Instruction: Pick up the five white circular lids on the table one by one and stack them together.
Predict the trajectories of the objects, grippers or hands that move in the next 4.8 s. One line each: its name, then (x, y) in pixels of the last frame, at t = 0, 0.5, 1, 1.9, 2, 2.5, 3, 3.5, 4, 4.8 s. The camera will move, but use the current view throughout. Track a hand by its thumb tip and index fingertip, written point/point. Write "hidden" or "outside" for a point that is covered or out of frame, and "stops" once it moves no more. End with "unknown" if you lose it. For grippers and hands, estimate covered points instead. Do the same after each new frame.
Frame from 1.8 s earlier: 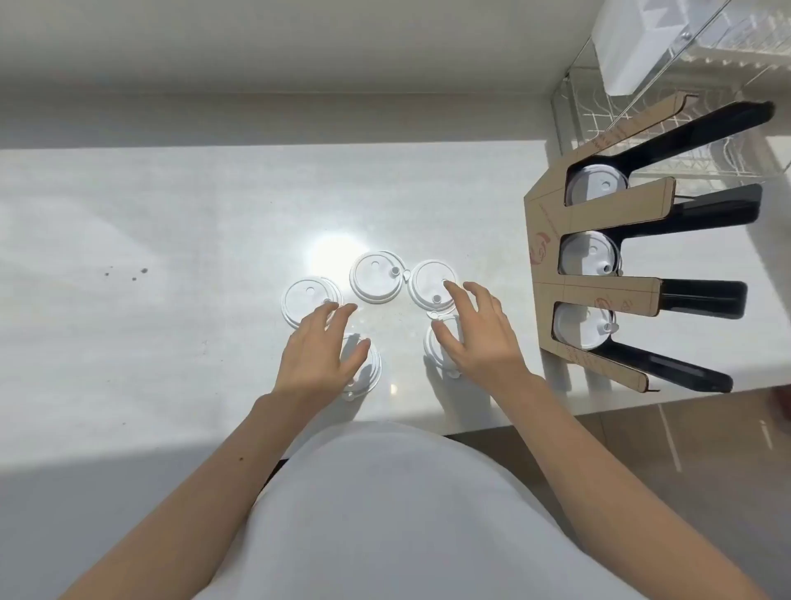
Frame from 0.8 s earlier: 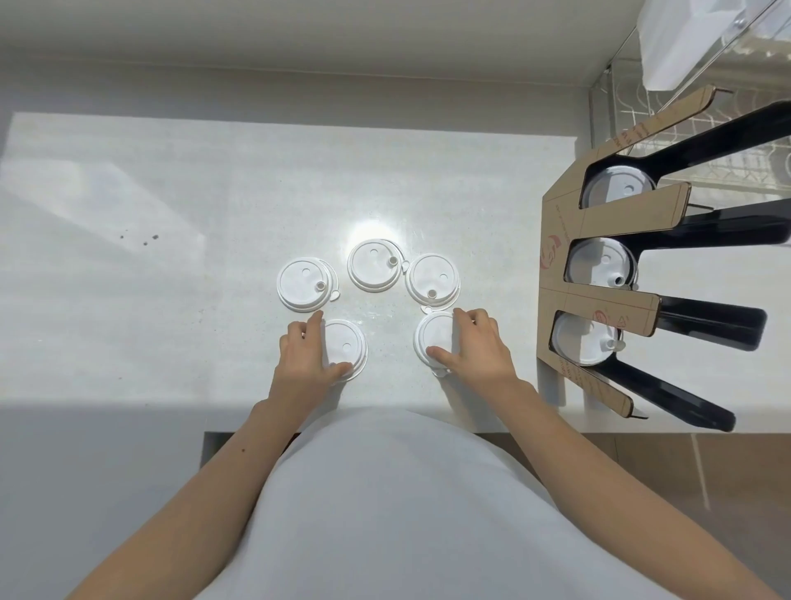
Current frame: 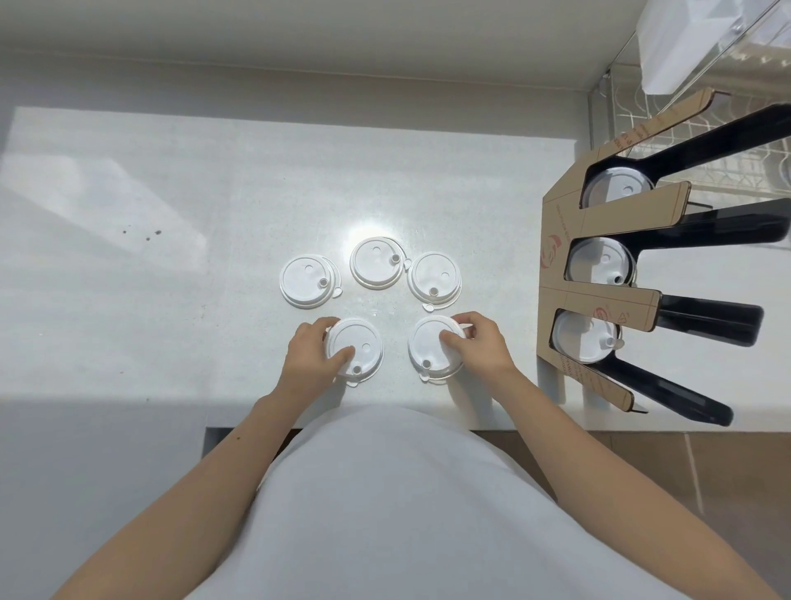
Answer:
white round cup lid: (353, 348) (356, 335) (359, 302) (370, 297) (370, 297) (366, 296) hidden hidden hidden hidden
white round cup lid: (436, 345) (432, 319) (401, 308) (405, 301) (406, 301) (398, 298) (391, 295) (387, 296) (389, 304) (355, 305)
left hand: (351, 351)/(338, 323) (347, 331)/(344, 314) (355, 301)/(363, 287) (372, 302)/(380, 285) (373, 302)/(383, 286) (362, 302)/(376, 283) (368, 290)/(375, 271) (367, 302)/(369, 274) (365, 304)/(370, 286) (333, 309)/(328, 299)
right hand: (443, 336)/(449, 326) (447, 317)/(446, 297) (420, 288)/(414, 276) (422, 277)/(415, 266) (422, 276)/(415, 264) (419, 284)/(411, 262) (415, 287)/(414, 266) (410, 289)/(411, 266) (414, 290)/(415, 274) (430, 280)/(441, 243)

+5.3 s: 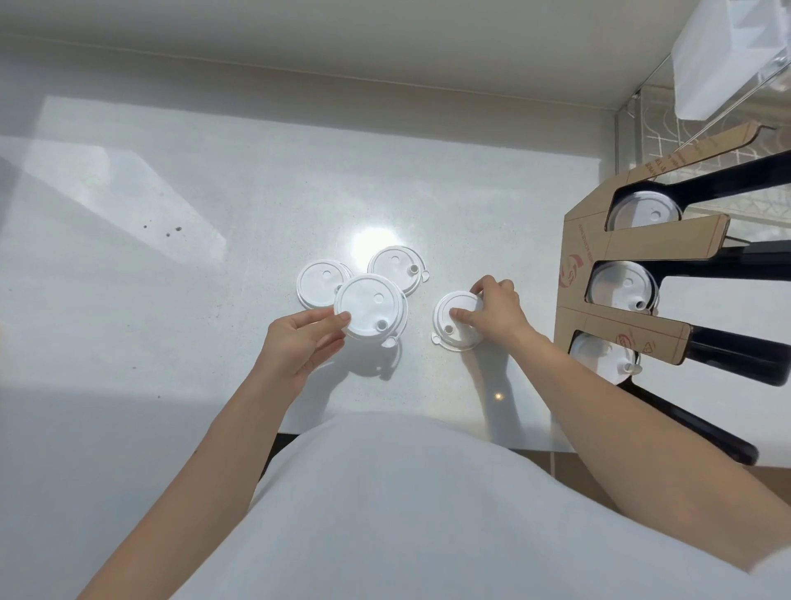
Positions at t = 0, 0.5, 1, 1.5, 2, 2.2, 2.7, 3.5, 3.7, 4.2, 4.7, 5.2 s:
white round cup lid: (370, 307) (374, 325) (373, 327) (375, 311) (377, 314) (378, 314) hidden hidden hidden hidden hidden hidden
white round cup lid: (459, 319) (446, 329) (442, 308) (410, 310) (408, 327) (409, 326) (407, 325) (400, 316) (396, 316) (364, 317) (331, 321) (337, 320)
white round cup lid: (395, 268) (395, 268) (395, 268) (395, 268) (395, 268) (395, 268) (395, 268) (395, 268) (395, 268) (395, 268) (377, 273) (385, 286)
left hand: (347, 316)/(341, 310) (353, 331)/(344, 327) (353, 331)/(347, 324) (362, 316)/(363, 307) (368, 319)/(364, 311) (367, 315)/(368, 310) (385, 326)/(386, 311) (375, 323)/(370, 307) (371, 321)/(368, 306) (339, 325)/(339, 312) (306, 333)/(305, 324) (315, 332)/(312, 324)
right hand: (453, 314)/(473, 295) (428, 355)/(451, 304) (437, 346)/(439, 273) (428, 349)/(410, 273) (423, 325)/(411, 282) (422, 322)/(420, 299) (420, 317)/(424, 295) (424, 313)/(425, 301) (419, 310)/(421, 300) (410, 283)/(416, 262) (389, 296)/(392, 245) (384, 307)/(408, 264)

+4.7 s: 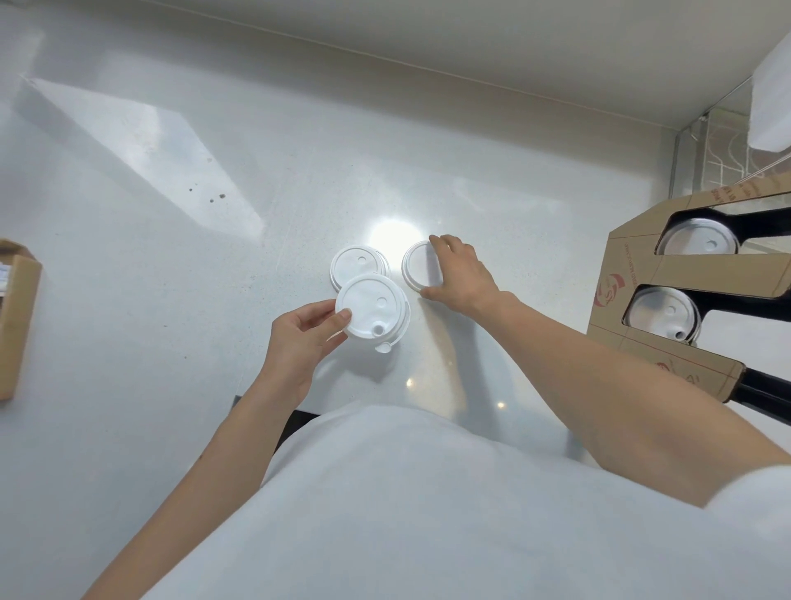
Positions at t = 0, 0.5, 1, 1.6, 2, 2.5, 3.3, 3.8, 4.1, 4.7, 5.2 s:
white round cup lid: (371, 308) (376, 308) (386, 304) (397, 302) hidden hidden hidden hidden hidden hidden hidden
white round cup lid: (425, 267) (433, 281) (435, 297) (443, 306) (439, 311) (428, 317) (418, 316) (406, 314) (368, 314) (289, 320) (261, 320)
white round cup lid: (357, 265) (357, 265) (357, 265) (357, 265) (357, 265) (357, 265) (357, 265) (357, 265) (357, 265) (361, 272) (361, 281)
left hand: (345, 315)/(343, 307) (353, 315)/(350, 307) (372, 312)/(367, 302) (396, 297)/(389, 297) (405, 304)/(390, 297) (391, 303)/(393, 303) (380, 294)/(387, 300) (378, 313)/(381, 300) (340, 319)/(342, 306) (276, 328)/(280, 316) (255, 327)/(259, 317)
right hand: (427, 291)/(436, 241) (421, 302)/(451, 262) (409, 320)/(449, 282) (410, 324)/(446, 272) (404, 329)/(442, 270) (457, 301)/(447, 285) (439, 313)/(443, 290) (430, 310)/(435, 289) (409, 297)/(412, 279) (361, 295)/(372, 244) (366, 303)/(364, 256)

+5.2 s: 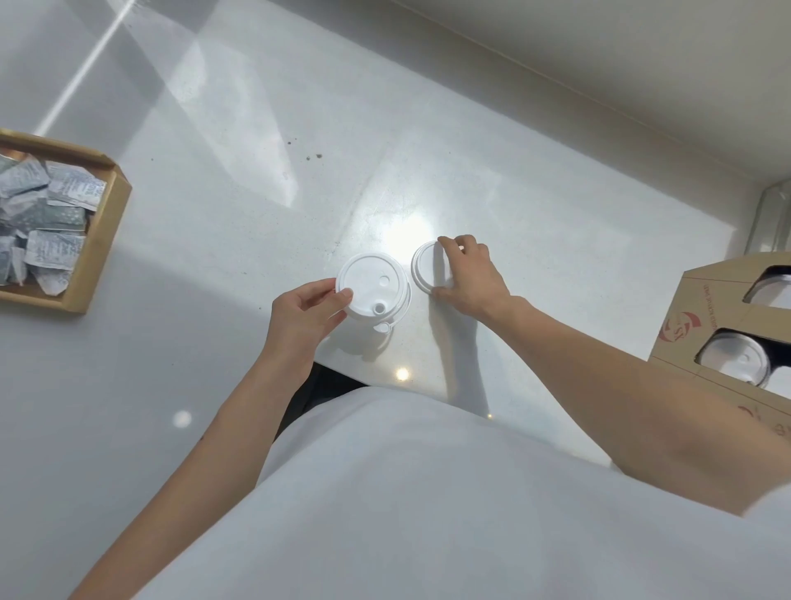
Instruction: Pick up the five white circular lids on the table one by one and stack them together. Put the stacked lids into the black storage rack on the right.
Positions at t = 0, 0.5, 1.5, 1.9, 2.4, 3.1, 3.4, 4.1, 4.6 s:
white round cup lid: (372, 287) (380, 284) (458, 274) (477, 279) hidden hidden hidden hidden hidden
white round cup lid: (435, 267) (446, 272) (511, 288) (524, 300) (518, 310) (532, 320) (550, 320) (692, 356) outside
left hand: (347, 293)/(345, 284) (357, 292)/(355, 283) (464, 276)/(446, 272) (493, 293)/(462, 279) (489, 299)/(476, 293) (503, 315)/(491, 292) (525, 312)/(510, 286) (657, 331)/(665, 316) outside
right hand: (439, 290)/(444, 243) (433, 289)/(464, 250) (480, 306)/(523, 259) (489, 317)/(535, 264) (548, 315)/(550, 287) (564, 325)/(567, 307) (577, 324)/(580, 304) (726, 373)/(726, 366) outside

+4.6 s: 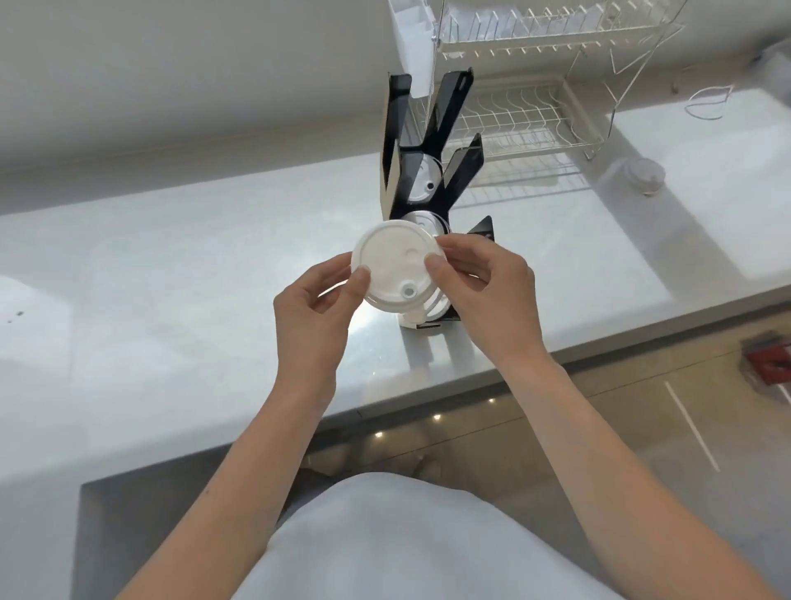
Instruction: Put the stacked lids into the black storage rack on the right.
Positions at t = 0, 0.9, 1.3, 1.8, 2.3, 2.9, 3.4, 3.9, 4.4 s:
white round cup lid: (398, 265) (438, 283) (436, 289) (434, 290) stops
left hand: (365, 271)/(359, 257) (415, 293)/(409, 281) (415, 297)/(408, 286) (421, 300)/(409, 288) (415, 303)/(404, 290) (416, 307)/(402, 285) (415, 303)/(401, 287) (415, 305)/(402, 293) (403, 297)/(399, 296)
right hand: (433, 256)/(435, 240) (461, 284)/(470, 270) (460, 293)/(464, 281) (456, 295)/(459, 285) (453, 294)/(458, 284) (449, 303)/(449, 281) (447, 303)/(451, 284) (446, 302)/(451, 289) (464, 283)/(460, 300)

